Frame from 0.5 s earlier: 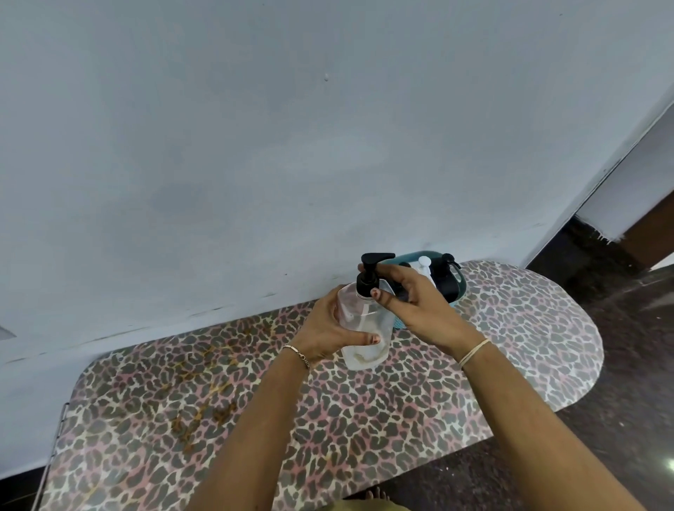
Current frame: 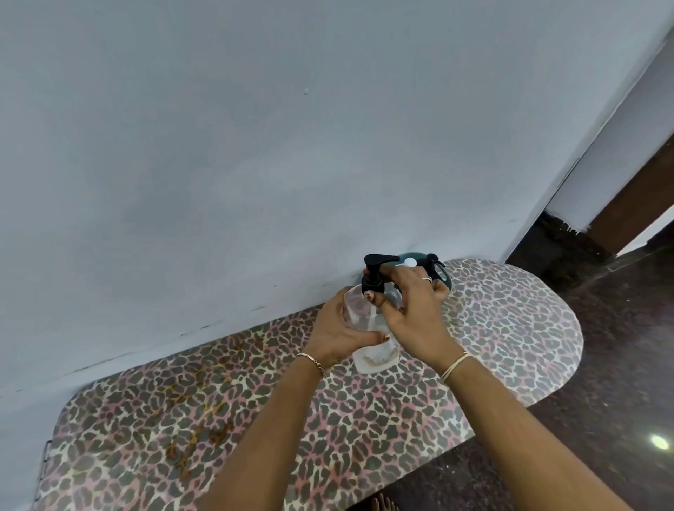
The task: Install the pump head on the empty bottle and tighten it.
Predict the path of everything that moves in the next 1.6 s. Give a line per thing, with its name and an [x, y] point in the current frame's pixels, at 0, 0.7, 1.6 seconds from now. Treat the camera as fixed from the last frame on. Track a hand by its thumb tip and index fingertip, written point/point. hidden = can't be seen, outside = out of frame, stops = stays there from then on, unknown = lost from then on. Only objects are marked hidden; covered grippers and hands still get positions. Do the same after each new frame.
clear plastic bottle: [373, 330] [481, 272] [465, 259]
black pump head: [374, 271] [509, 223] [480, 229]
left hand: [386, 335]/[368, 292] [507, 280]/[483, 245] [480, 261]/[459, 232]
right hand: [367, 286]/[367, 268] [494, 236]/[503, 223] [466, 231]/[484, 227]

